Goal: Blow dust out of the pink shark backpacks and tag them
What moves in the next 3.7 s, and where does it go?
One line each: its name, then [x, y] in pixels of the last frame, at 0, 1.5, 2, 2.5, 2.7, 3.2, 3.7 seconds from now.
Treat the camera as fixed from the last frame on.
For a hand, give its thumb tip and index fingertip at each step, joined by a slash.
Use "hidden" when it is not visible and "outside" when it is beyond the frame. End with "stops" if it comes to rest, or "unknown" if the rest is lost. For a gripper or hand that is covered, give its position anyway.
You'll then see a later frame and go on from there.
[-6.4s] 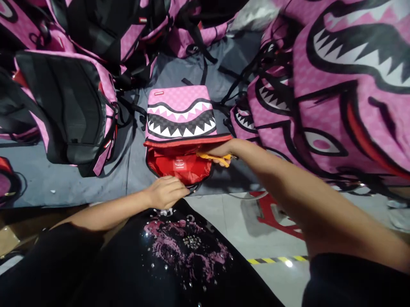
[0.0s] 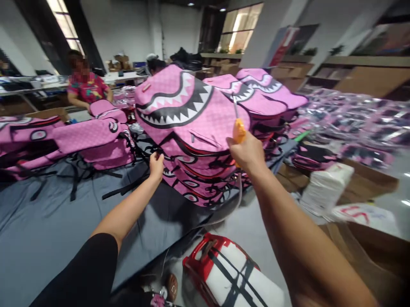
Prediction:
orange air blow gun: [239, 134] hidden outside [12, 248] outside outside [32, 243]
left hand: [161, 154]/[157, 151] outside outside outside outside outside outside

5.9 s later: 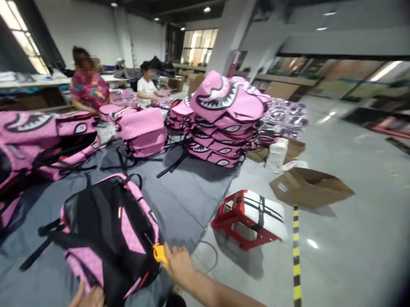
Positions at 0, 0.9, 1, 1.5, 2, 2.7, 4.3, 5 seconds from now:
orange air blow gun: [160, 254] [173, 244] [177, 252] [194, 292] [176, 291] [177, 283] [148, 247] hidden
pink shark backpack: hidden [125, 229] [121, 234] [118, 220] [116, 227] [124, 193] [105, 260] [99, 257]
right hand: [164, 266]/[164, 245] [180, 252]/[176, 243] [183, 252]/[180, 245] [198, 302]/[195, 293] [177, 298]/[179, 293] [180, 296]/[174, 272] [148, 261]/[153, 250] unknown

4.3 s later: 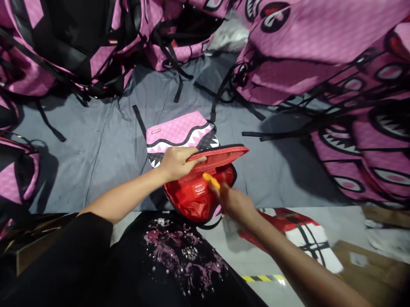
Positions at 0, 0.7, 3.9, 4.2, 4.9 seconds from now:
orange air blow gun: [211, 182] hidden hidden hidden [157, 168]
pink shark backpack: [189, 166] [180, 161] hidden [307, 166] [307, 166]
pink shark backpack: [80, 38] [80, 38] [113, 101] [150, 160] [124, 179]
left hand: [208, 158]/[196, 163] [200, 153]/[188, 161] [175, 151]/[163, 152] [188, 195]/[176, 184] [105, 185]/[122, 181]

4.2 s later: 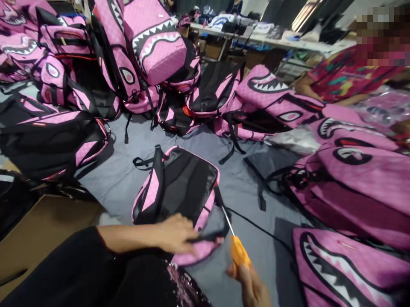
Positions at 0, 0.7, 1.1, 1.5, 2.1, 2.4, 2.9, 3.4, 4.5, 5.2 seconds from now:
orange air blow gun: hidden [177, 208] [192, 177] [184, 177] [213, 219] [237, 281] [242, 280] [195, 266] [209, 259] [209, 299]
pink shark backpack: [178, 198] [177, 196] [174, 195] [176, 190] [172, 193] [179, 192] [184, 200] hidden [187, 191] [189, 189]
left hand: [190, 256]/[184, 235] [132, 191]/[142, 195] [151, 210]/[149, 195] [144, 196]/[150, 203] [186, 243]/[189, 220] [178, 216]/[182, 219] [196, 238]/[190, 220] unknown

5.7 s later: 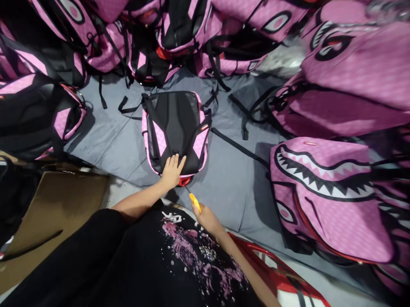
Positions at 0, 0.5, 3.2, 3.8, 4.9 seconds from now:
orange air blow gun: [195, 202] [209, 197] [206, 178] [187, 173] [203, 216]
pink shark backpack: [176, 134] [195, 113] [193, 140] [206, 133] [187, 135]
left hand: [180, 178]/[187, 161] [191, 151]/[193, 150] [205, 134]/[193, 140] [215, 125]/[207, 128] [199, 121]/[195, 128]
right hand: [193, 202]/[194, 208] [206, 202]/[210, 192] [213, 173]/[202, 183] [194, 167]/[186, 175] [188, 193]/[195, 203]

